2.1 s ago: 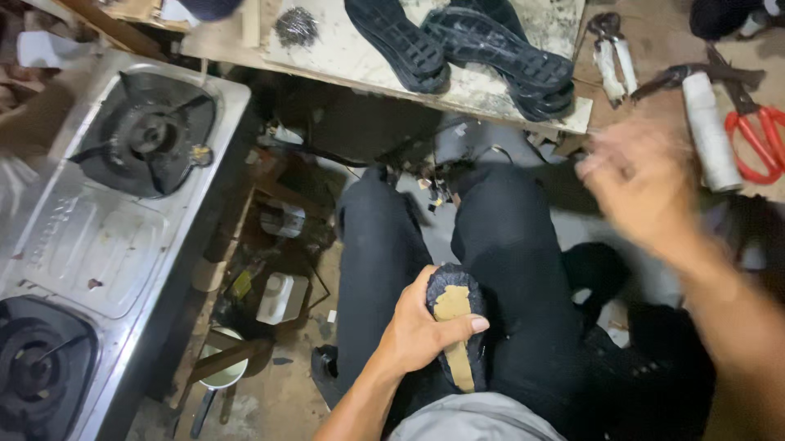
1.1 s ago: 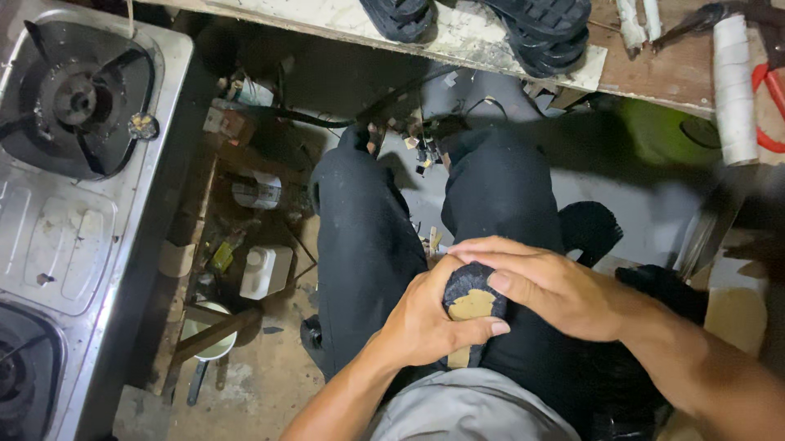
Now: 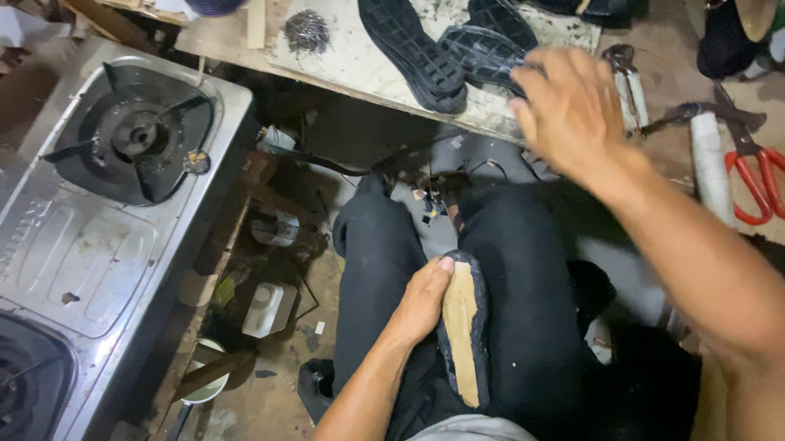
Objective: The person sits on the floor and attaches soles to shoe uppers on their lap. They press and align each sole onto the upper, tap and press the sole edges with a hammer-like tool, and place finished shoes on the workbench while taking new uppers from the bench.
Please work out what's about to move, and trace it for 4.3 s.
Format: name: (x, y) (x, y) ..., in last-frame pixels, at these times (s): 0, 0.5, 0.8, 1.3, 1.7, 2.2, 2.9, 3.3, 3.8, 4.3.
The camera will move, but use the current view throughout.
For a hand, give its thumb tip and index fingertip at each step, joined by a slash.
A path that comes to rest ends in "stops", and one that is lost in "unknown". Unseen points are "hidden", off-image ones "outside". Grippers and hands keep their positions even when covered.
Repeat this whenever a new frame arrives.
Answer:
black lace shoe upper on a last: (462, 328) (457, 324) (451, 316) (454, 330) (438, 323) (439, 313) (415, 337) (416, 351) (406, 370) (428, 374)
black rubber sole: (503, 59) (588, 121) (593, 227) (501, 370) (472, 357) (470, 360) (441, 378) (424, 385) (404, 404) (434, 408)
left hand: (448, 263)/(465, 275) (435, 262)/(460, 266) (410, 242)/(448, 254) (396, 293)/(437, 266) (407, 300)/(445, 273) (450, 331)/(446, 286) (408, 345)/(410, 315) (387, 370)/(384, 343) (360, 382)/(354, 372) (392, 391)/(376, 366)
right hand: (501, 108)/(505, 73) (608, 96)/(617, 117) (619, 245)/(612, 225) (516, 385)/(506, 370) (488, 368)/(480, 360) (483, 374)/(477, 366) (451, 393)/(451, 383) (432, 399)/(436, 388) (418, 417)/(420, 398) (464, 422)/(466, 404)

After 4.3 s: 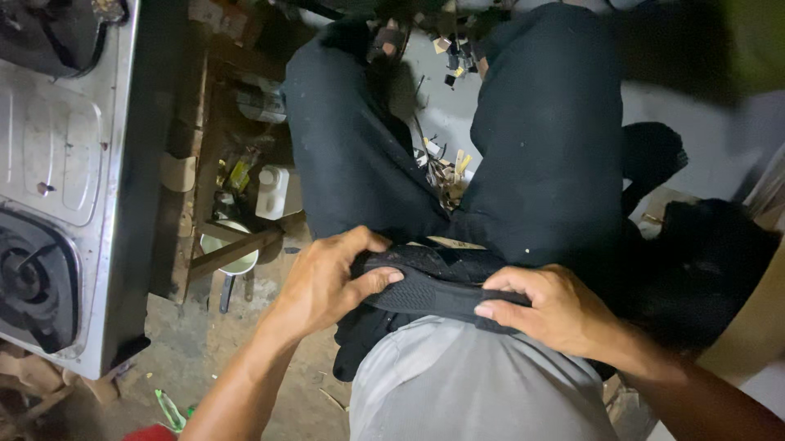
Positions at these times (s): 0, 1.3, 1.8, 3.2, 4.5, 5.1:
black lace shoe upper on a last: (439, 261) (476, 176) (479, 184) (454, 221) (448, 249) (426, 252)
black rubber sole: (439, 298) (477, 241) (475, 256) (477, 219) (465, 259) (430, 275)
left hand: (395, 279)/(379, 252) (457, 235)/(447, 207) (491, 127)/(474, 124) (469, 162)/(456, 134) (460, 258)/(446, 221) (411, 292)/(407, 243)
right hand: (478, 310)/(484, 291) (522, 211)/(531, 182) (510, 239)/(521, 208) (510, 187)/(518, 166) (470, 270)/(486, 243) (453, 291)/(457, 253)

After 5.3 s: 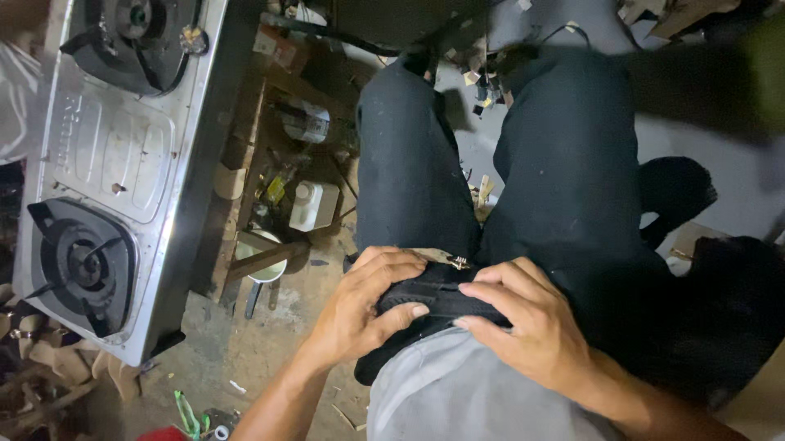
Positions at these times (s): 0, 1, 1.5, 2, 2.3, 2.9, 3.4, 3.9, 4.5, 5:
black lace shoe upper on a last: (439, 277) (445, 272) (456, 282) (468, 304) (483, 312) (504, 334) (481, 288) (482, 241) (485, 269) (479, 283)
black rubber sole: (439, 301) (447, 296) (457, 310) (474, 330) (480, 337) (510, 357) (477, 285) (455, 260) (458, 269) (483, 284)
left hand: (422, 314)/(420, 271) (439, 313)/(437, 287) (439, 309)/(434, 282) (422, 346)/(415, 295) (462, 361)/(463, 288) (487, 372)/(494, 317) (455, 304)/(462, 233) (460, 216)/(418, 120) (422, 197)/(438, 139) (492, 220)/(512, 186)
right hand: (464, 323)/(468, 286) (458, 302)/(472, 283) (475, 313)/(494, 302) (511, 343)/(523, 284) (504, 345)/(506, 292) (520, 369)/(520, 326) (553, 314)/(518, 238) (497, 301)/(529, 227) (514, 290)/(494, 243) outside

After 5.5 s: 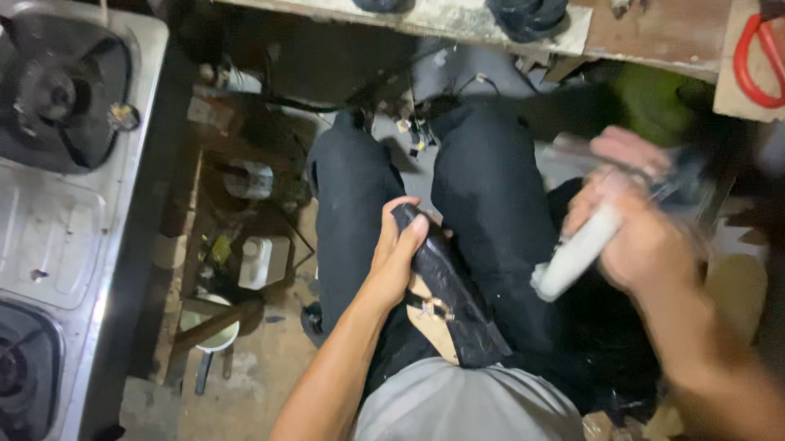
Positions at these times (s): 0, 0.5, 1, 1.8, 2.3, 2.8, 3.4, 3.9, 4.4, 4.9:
black lace shoe upper on a last: (448, 292) (452, 292) (454, 293) (452, 292) (448, 271) (478, 337) (499, 344) (529, 306) (434, 242) (441, 248)
black rubber sole: (471, 288) (472, 282) (476, 289) (472, 291) (469, 272) (497, 336) (518, 343) (549, 342) (458, 238) (466, 244)
hammer with white wrapped handle: (601, 227) (547, 301) (547, 292) (543, 243) (514, 199) (614, 337) (638, 338) (671, 377) (516, 385) (513, 355)
left hand: (423, 222)/(419, 199) (443, 205)/(441, 206) (449, 215)/(440, 212) (487, 268)/(441, 215) (474, 255)/(451, 191) (502, 368)/(496, 299) (527, 394)/(517, 277) (467, 346)/(491, 308) (413, 238)/(458, 244) (423, 254)/(467, 263)
right hand: (611, 189)/(596, 165) (498, 307)/(494, 289) (510, 299)/(502, 282) (511, 266)/(501, 262) (497, 217)/(479, 207) (549, 360)/(531, 320) (562, 351)/(547, 308) (572, 349)/(593, 289) (490, 363)/(488, 329) (485, 346)/(489, 318)

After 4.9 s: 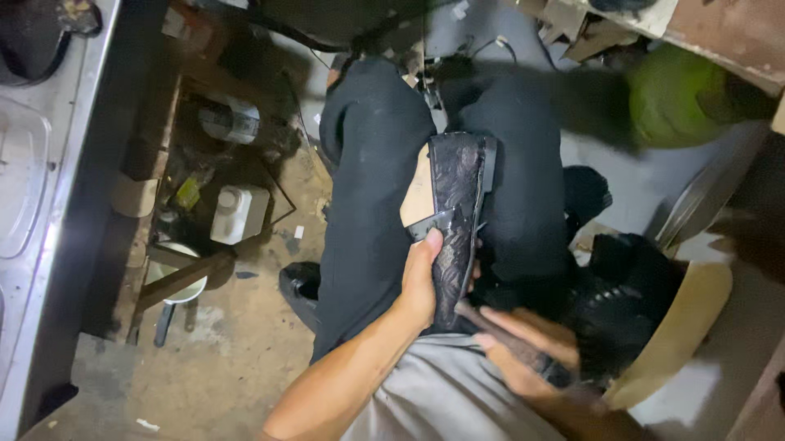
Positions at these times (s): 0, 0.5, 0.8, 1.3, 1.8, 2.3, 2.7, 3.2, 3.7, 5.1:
black lace shoe upper on a last: (450, 227) (449, 238) (450, 252) (450, 249) (452, 276) (451, 277) (456, 279) (468, 269) (466, 306) (443, 289)
black rubber sole: (477, 227) (476, 236) (474, 253) (475, 250) (480, 278) (479, 279) (485, 282) (495, 273) (505, 311) (479, 266)
hammer with white wrapped handle: (534, 358) (548, 293) (547, 291) (554, 265) (558, 289) (564, 289) (581, 280) (592, 257) (604, 353) (497, 334)
left hand: (432, 232)/(474, 246) (432, 247)/(470, 264) (419, 253)/(478, 273) (431, 252)/(481, 271) (460, 209)/(453, 183) (468, 221)/(456, 208) (472, 238)/(461, 218) (483, 246)/(471, 204) (480, 348)/(477, 287) (389, 265)/(428, 251)
right hand: (487, 335)/(495, 308) (502, 276)/(500, 262) (506, 277)/(502, 259) (511, 258)/(495, 248) (531, 277)/(504, 262) (515, 276)/(497, 265) (539, 273)/(517, 258) (537, 257)/(516, 249) (539, 351)/(527, 312) (475, 358)/(472, 342)

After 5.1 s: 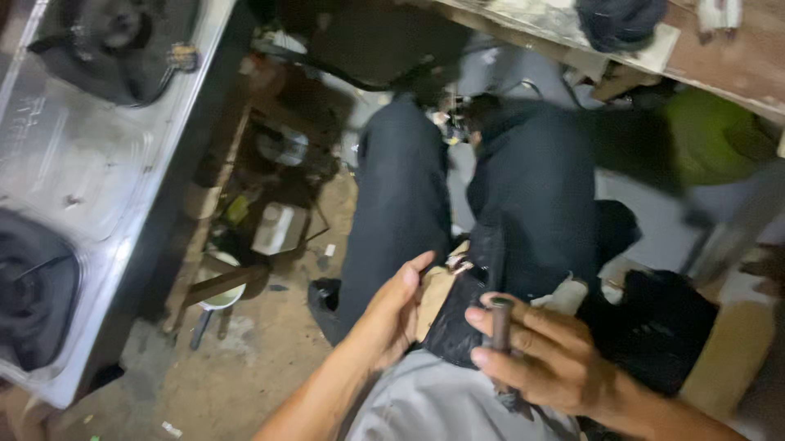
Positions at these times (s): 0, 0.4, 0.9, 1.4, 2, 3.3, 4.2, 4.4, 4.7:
black lace shoe upper on a last: (460, 300) (474, 264) (476, 274) (472, 269) (478, 260) (476, 192) (495, 193) (496, 188) (506, 191)
black rubber sole: (494, 279) (500, 267) (500, 276) (495, 272) (503, 262) (480, 186) (497, 185) (497, 181) (507, 180)
hammer with white wrapped handle: (509, 343) (598, 365) (587, 341) (593, 355) (591, 349) (573, 227) (584, 266) (592, 279) (551, 240)
left hand: (410, 274)/(448, 267) (463, 286)/(475, 271) (474, 300)/(475, 278) (464, 282)/(473, 272) (469, 277)/(479, 263) (432, 185)/(428, 161) (433, 187)/(432, 164) (434, 186)/(434, 162) (464, 221)/(473, 149)
right hand: (487, 367)/(484, 347) (552, 361)/(543, 314) (535, 339)/(526, 324) (538, 349)/(527, 330) (543, 349)/(532, 337) (570, 286)/(574, 250) (557, 308)/(566, 296) (585, 296)/(608, 303) (547, 277)/(557, 256)

